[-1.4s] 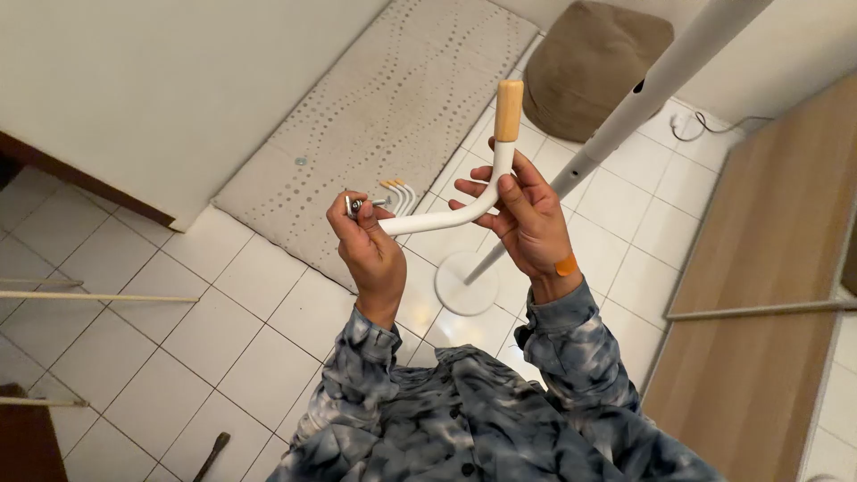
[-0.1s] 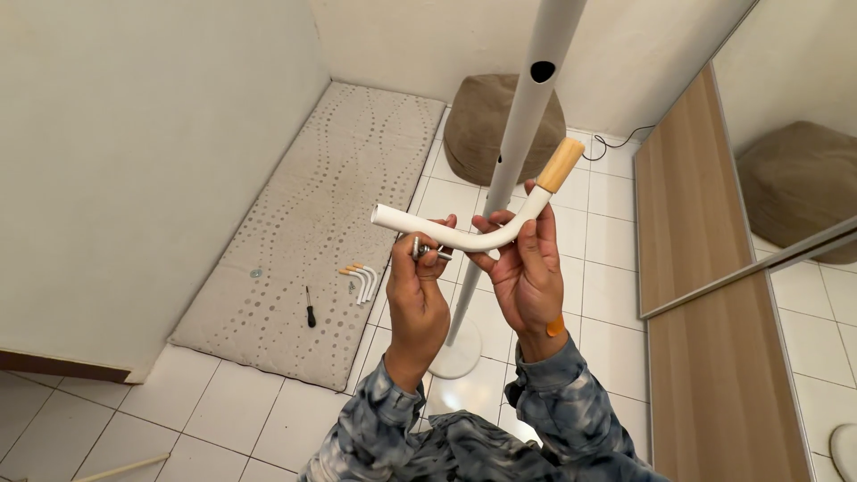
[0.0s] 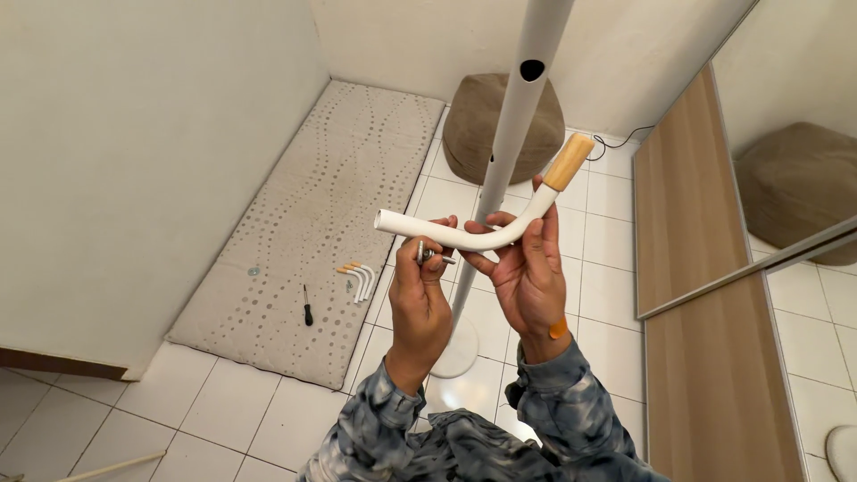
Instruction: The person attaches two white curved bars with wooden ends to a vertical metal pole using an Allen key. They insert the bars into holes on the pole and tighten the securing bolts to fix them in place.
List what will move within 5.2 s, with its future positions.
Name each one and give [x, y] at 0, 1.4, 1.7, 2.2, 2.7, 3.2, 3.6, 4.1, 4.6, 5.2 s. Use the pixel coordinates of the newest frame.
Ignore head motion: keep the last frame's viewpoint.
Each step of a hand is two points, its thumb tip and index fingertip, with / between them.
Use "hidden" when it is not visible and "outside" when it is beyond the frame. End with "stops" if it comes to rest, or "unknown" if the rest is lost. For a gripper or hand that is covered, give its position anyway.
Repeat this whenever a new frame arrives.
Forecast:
white curved bar with wooden end: [503, 237] [526, 145] [550, 158] [583, 83] [578, 71] [610, 77] [713, 51] [716, 46] [685, 46] [694, 62]
silver bolt: [439, 257] hidden hidden [472, 178] [487, 176] [493, 176] [497, 175] [543, 106] [557, 79] [567, 75]
silver Allen key: [420, 252] hidden [465, 167] [466, 178] [475, 182] [477, 178] [475, 178] [507, 104] [521, 77] [537, 86]
white metal coat rack pole: [497, 174] [526, 81] [554, 66] [560, 72] [559, 57] [585, 112] stops
left hand: [432, 255]/[439, 243] [477, 168]/[487, 162] [473, 164]/[480, 167] [479, 172]/[479, 174] [487, 176]/[486, 176] [490, 173]/[489, 178] [490, 171]/[493, 174] [535, 106]/[534, 99] [549, 75]/[548, 68] [567, 79]/[565, 56]
right hand: [541, 226]/[537, 184] [493, 125]/[510, 137] [516, 119]/[548, 136] [544, 103]/[570, 98] [562, 101]/[570, 96] [643, 21]/[624, 56] outside/[736, 18] outside outside outside/[728, 23]

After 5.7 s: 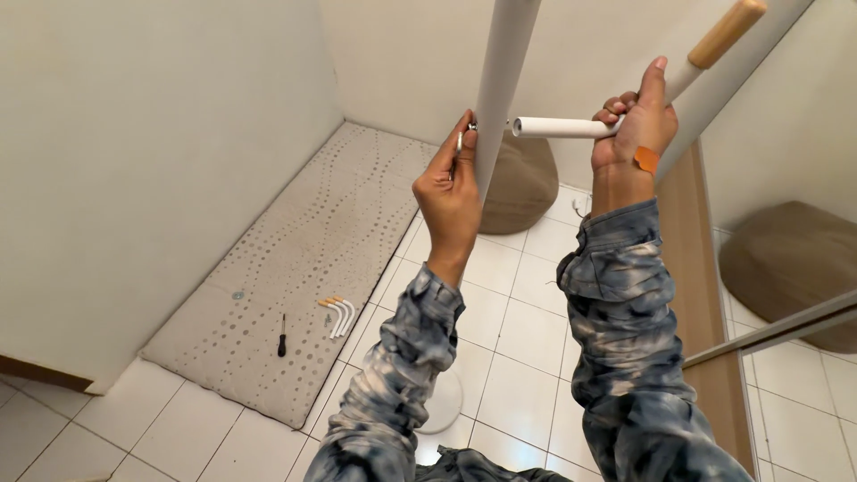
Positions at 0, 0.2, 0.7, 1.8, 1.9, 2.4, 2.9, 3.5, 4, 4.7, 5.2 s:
white curved bar with wooden end: [621, 126] [613, 115] [608, 114] [622, 110] [622, 109] [617, 112] [613, 113] [617, 113] [610, 114] [607, 107] [606, 106]
silver Allen key: [461, 141] [470, 144] [481, 148] [457, 138] [457, 138] [458, 152] [464, 188] [447, 193] [404, 297] [395, 325] [408, 265]
left hand: [474, 138]/[469, 113] [479, 140]/[469, 105] [483, 147]/[477, 109] [478, 129]/[475, 109] [479, 130]/[477, 117] [476, 136]/[474, 114] [475, 136]/[477, 123] [462, 141]/[455, 99] [407, 278]/[415, 290] [405, 326]/[409, 324] [394, 254]/[399, 259]
right hand: [667, 59]/[647, 90] [660, 49]/[640, 80] [652, 45]/[632, 80] [668, 45]/[654, 64] [668, 45]/[654, 64] [657, 52]/[644, 70] [654, 55]/[641, 73] [657, 56]/[642, 74] [648, 55]/[634, 73] [645, 50]/[630, 66] [645, 48]/[631, 65]

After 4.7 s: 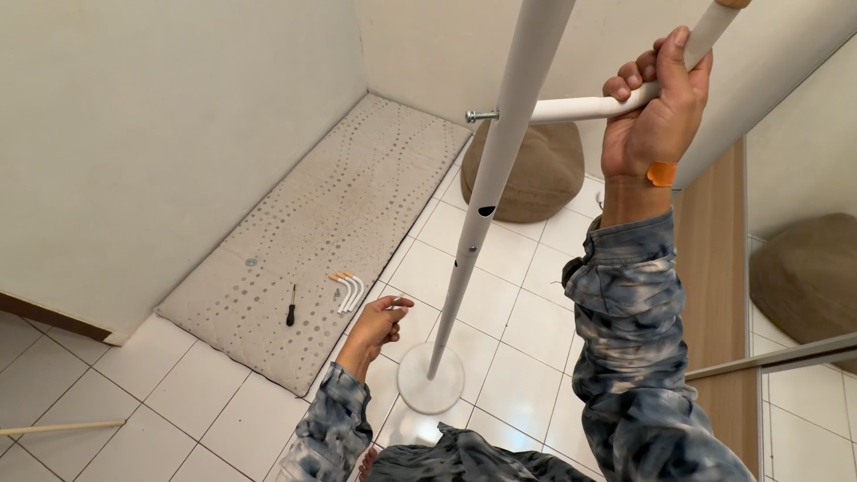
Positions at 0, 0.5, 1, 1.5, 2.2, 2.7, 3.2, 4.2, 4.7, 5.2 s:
white curved bar with wooden end: [639, 98] [639, 96] [642, 100] [642, 104] [644, 112] [640, 112] stops
silver bolt: [482, 115] [482, 115] [482, 115] [491, 116] [492, 127] [495, 121] [495, 121] [495, 121] [492, 128] [497, 124]
silver Allen key: [396, 308] [410, 251] [440, 129] [459, 128] [455, 116] [440, 109] [460, 155] [462, 135] [457, 115] [474, 140]
left hand: [406, 310]/[410, 308] [395, 240]/[401, 245] [437, 145]/[453, 129] [450, 142]/[463, 124] [465, 125]/[474, 105] [472, 117]/[465, 101] [467, 137]/[472, 121] [458, 156]/[464, 121] [449, 114]/[467, 84] [475, 154]/[476, 112]
right hand: [691, 34]/[672, 52] [691, 32]/[673, 51] [694, 34]/[677, 54] [690, 40]/[679, 57] [689, 51]/[677, 67] [682, 52]/[672, 68] [683, 50]/[673, 65] stops

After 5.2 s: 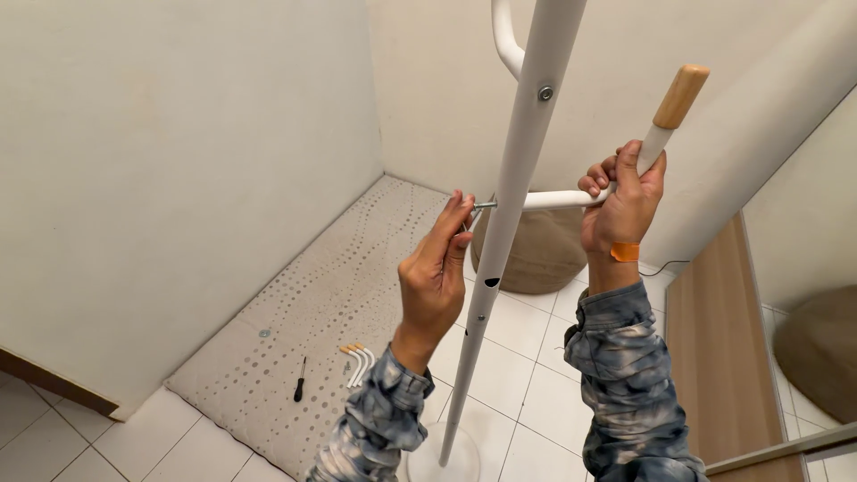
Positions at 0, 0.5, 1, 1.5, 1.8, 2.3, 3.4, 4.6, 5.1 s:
silver Allen key: [466, 218] [454, 209] [461, 223] [460, 219] [455, 220] [463, 236] [456, 211] [457, 213] [461, 226]
left hand: [468, 229]/[467, 197] [446, 206]/[452, 201] [457, 255]/[465, 237] [449, 211]/[460, 199] [448, 223]/[450, 215] [458, 266]/[463, 252] [448, 212]/[449, 205] [451, 213]/[451, 212] [451, 244]/[456, 241]
right hand: [638, 141]/[632, 154] [638, 144]/[633, 158] [642, 140]/[638, 155] [642, 142]/[641, 154] [644, 134]/[640, 149] [650, 120]/[634, 160] [642, 120]/[631, 158] stops

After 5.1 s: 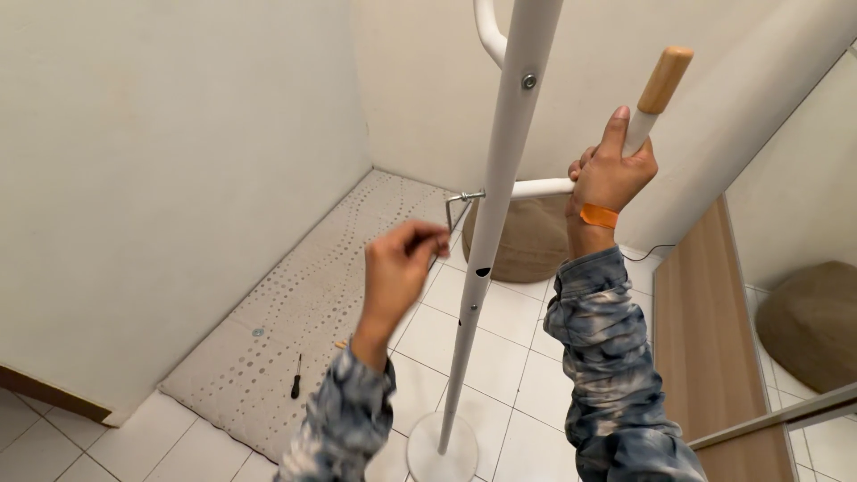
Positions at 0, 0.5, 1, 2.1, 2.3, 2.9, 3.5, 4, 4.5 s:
silver Allen key: [449, 213] [451, 212] [455, 203] [461, 190] [451, 208] [452, 209] [454, 205] [461, 206] [463, 187]
left hand: [439, 231]/[445, 228] [441, 239]/[448, 232] [444, 223]/[452, 216] [436, 200]/[451, 190] [442, 226]/[444, 217] [442, 225]/[445, 217] [444, 227]/[445, 219] [460, 231]/[460, 222] [457, 173]/[460, 163]

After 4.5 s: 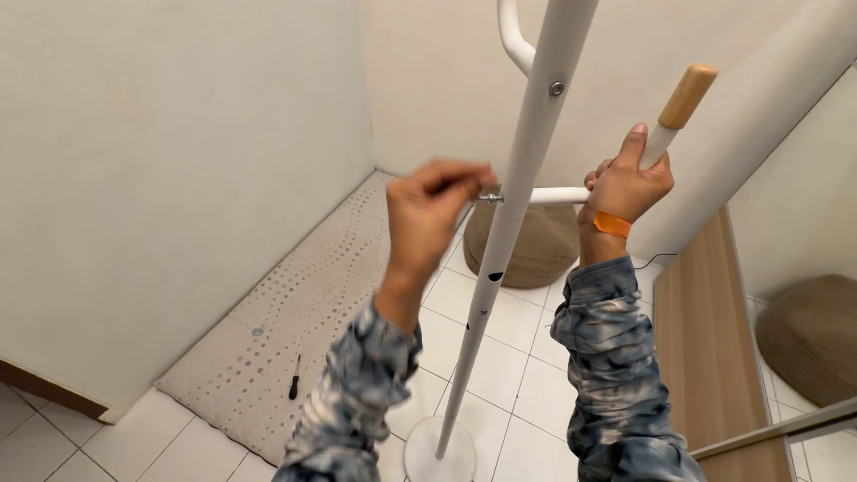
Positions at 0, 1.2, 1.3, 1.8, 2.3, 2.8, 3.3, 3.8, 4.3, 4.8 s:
silver Allen key: [482, 194] [486, 197] [486, 217] [484, 202] [482, 187] [478, 183] [474, 195] [475, 207] [481, 219] [488, 212]
left hand: [477, 180]/[480, 170] [479, 193]/[482, 183] [482, 248]/[485, 235] [480, 201]/[490, 189] [480, 168]/[483, 153] [470, 167]/[473, 153] [466, 186]/[468, 178] [464, 209]/[471, 201] [470, 237]/[476, 227] [480, 245]/[488, 231]

